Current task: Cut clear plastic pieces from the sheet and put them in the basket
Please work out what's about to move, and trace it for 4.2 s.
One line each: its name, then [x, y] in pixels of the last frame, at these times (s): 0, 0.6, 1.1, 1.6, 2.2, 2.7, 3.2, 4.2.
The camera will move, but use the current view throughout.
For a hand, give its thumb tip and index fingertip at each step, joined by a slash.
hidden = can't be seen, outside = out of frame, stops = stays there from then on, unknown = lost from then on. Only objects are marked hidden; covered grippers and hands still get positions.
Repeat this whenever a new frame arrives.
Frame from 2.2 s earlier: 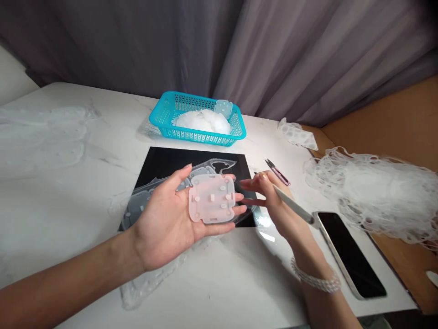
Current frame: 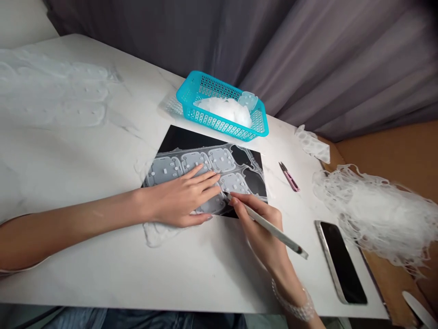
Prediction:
white craft knife: [266, 225] [262, 246] [236, 234] [356, 212] [322, 200] [301, 197] [317, 212] [292, 222]
clear molded plastic sheet: [192, 178] [193, 183] [190, 179] [190, 179] [180, 171] stops
clear plastic piece: [234, 186] [234, 186] [234, 186] [294, 186] [250, 185] [241, 189] [213, 195] [217, 201]
left hand: [213, 218]/[225, 193] [212, 218]/[223, 198] [208, 214]/[220, 192] [207, 212]/[224, 193] [231, 182]/[244, 179] [220, 187]/[235, 182] [192, 163]/[228, 177] [191, 166]/[233, 181]
right hand: [233, 200]/[227, 197] [232, 205]/[225, 205] [224, 198]/[218, 184] [314, 187]/[313, 182] [287, 176]/[285, 164] [281, 179]/[277, 167] [362, 188]/[273, 185] [234, 202]/[262, 210]

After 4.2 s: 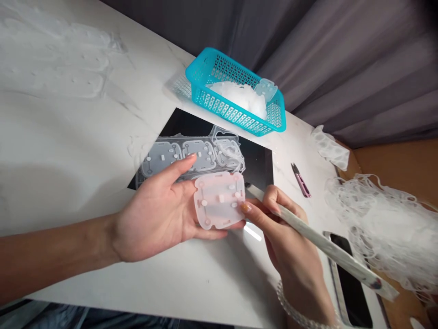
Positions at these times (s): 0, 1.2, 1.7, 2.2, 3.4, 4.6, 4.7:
white craft knife: [315, 239] [327, 90] [237, 166] hidden [258, 175] [243, 180] [308, 170]
clear molded plastic sheet: [188, 160] [188, 160] [185, 168] [201, 178] [200, 187] [203, 184] [200, 180]
clear plastic piece: [220, 199] [264, 53] hidden hidden hidden hidden hidden
clear plastic piece: [229, 153] [229, 153] [229, 153] [229, 153] [229, 153] [229, 153] [256, 149]
left hand: [195, 155]/[243, 179] [194, 153]/[221, 168] [218, 191]/[229, 206] [214, 180]/[224, 161] [217, 181]/[222, 168] [210, 180]/[219, 160] [211, 180]/[222, 159]
right hand: [242, 203]/[274, 216] [298, 75]/[326, 88] [231, 150]/[237, 153] unknown

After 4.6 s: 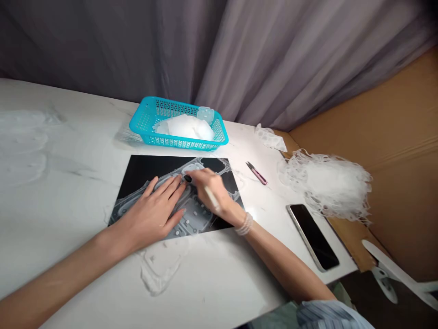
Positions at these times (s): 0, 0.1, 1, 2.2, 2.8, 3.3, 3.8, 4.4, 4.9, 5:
white craft knife: [209, 195] [251, 169] [275, 186] [250, 214] [253, 199] [257, 218] [258, 203] [243, 188] [219, 139] [228, 169]
clear molded plastic sheet: [179, 212] [175, 210] [172, 222] [174, 231] [174, 231] [174, 231] [174, 231] [174, 231] [167, 218] [170, 218]
clear plastic piece: [193, 170] [212, 165] [188, 194] [176, 205] [190, 200] [181, 201] [184, 203] [194, 183] hidden hidden
left hand: [183, 207]/[186, 185] [183, 207]/[188, 184] [198, 184]/[200, 179] [184, 192]/[185, 188] [173, 187]/[189, 185] [158, 179]/[192, 184] [154, 178]/[193, 185] [159, 185]/[183, 182] [175, 205]/[184, 188] [177, 210]/[184, 191]
right hand: [200, 176]/[191, 172] [232, 163]/[225, 160] [252, 160]/[217, 172] [201, 194]/[226, 197] [209, 188]/[233, 191] [213, 186]/[235, 202] [216, 180]/[232, 192] [206, 170]/[227, 176] [205, 135]/[218, 142] [209, 153]/[224, 157]

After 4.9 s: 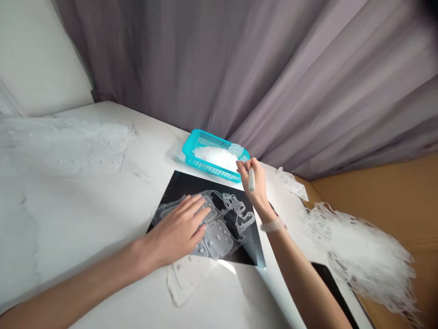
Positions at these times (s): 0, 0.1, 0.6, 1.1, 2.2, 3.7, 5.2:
white craft knife: [251, 176] [255, 204] [266, 209] [242, 224] [222, 248] [315, 228] [294, 248]
clear molded plastic sheet: [202, 233] [201, 234] [212, 230] [207, 237] [207, 229] [213, 238] [210, 255]
clear plastic piece: hidden hidden [212, 204] [212, 204] [212, 204] [266, 213] [221, 225]
left hand: [205, 223]/[212, 210] [203, 229]/[210, 213] [221, 230]/[226, 209] [205, 239]/[207, 221] [204, 240]/[205, 219] [202, 220]/[203, 219] [204, 196]/[232, 209]
right hand: [239, 170]/[249, 178] [240, 185]/[252, 192] [259, 193]/[265, 199] [218, 211]/[214, 204] [210, 224]/[202, 215] [294, 211]/[289, 203] [256, 213]/[264, 229]

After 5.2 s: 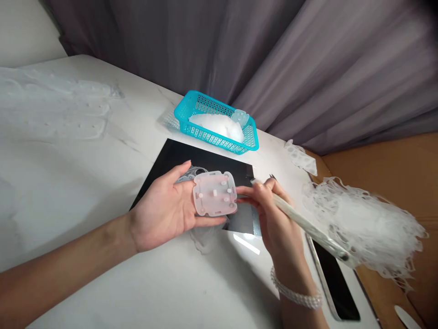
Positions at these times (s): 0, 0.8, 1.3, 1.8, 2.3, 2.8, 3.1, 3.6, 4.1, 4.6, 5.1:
white craft knife: [300, 220] [271, 217] [260, 217] [250, 218] [287, 213] [259, 230] [254, 229] [246, 246] [262, 236] [379, 240] [317, 224]
clear molded plastic sheet: [200, 224] [200, 224] [198, 209] [205, 205] [211, 198] [207, 191] [207, 190] [206, 189] [209, 189] [200, 192] [194, 192]
clear plastic piece: hidden hidden hidden hidden [227, 195] [227, 195] [227, 195] [227, 195] [234, 196] [297, 191] [239, 180]
left hand: [195, 161]/[230, 178] [194, 168]/[222, 180] [191, 166]/[192, 176] [190, 188]/[188, 196] [196, 197]/[208, 179] [205, 222]/[219, 207] [205, 222]/[218, 208] [205, 222]/[219, 207] [203, 221]/[220, 208] [205, 207]/[217, 207] [198, 172]/[219, 172]
right hand: [257, 181]/[265, 200] [232, 191]/[253, 200] unknown

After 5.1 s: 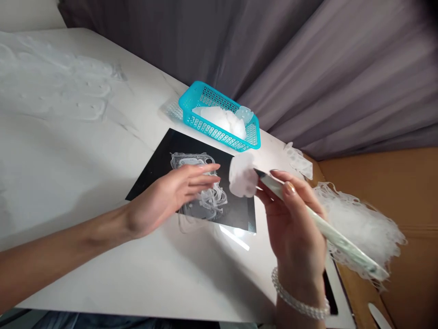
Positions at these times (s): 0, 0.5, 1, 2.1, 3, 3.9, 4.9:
white craft knife: [318, 222] [324, 225] [308, 226] [279, 214] [252, 211] [305, 177] [235, 221]
clear molded plastic sheet: [198, 190] [198, 190] [198, 190] [198, 190] [198, 190] [214, 181] [212, 174]
clear plastic piece: [244, 175] [218, 184] [236, 186] [215, 191] hidden hidden hidden
left hand: [202, 163]/[221, 166] [196, 170]/[231, 173] [197, 172]/[226, 176] [195, 162]/[222, 178] [211, 163]/[232, 145] [201, 195]/[214, 175] [202, 222]/[212, 200]
right hand: [285, 185]/[269, 176] [322, 184]/[287, 200] [258, 186]/[285, 205] [236, 179]/[262, 192] [230, 187]/[241, 198] [301, 161]/[297, 155] [215, 201]/[207, 197]

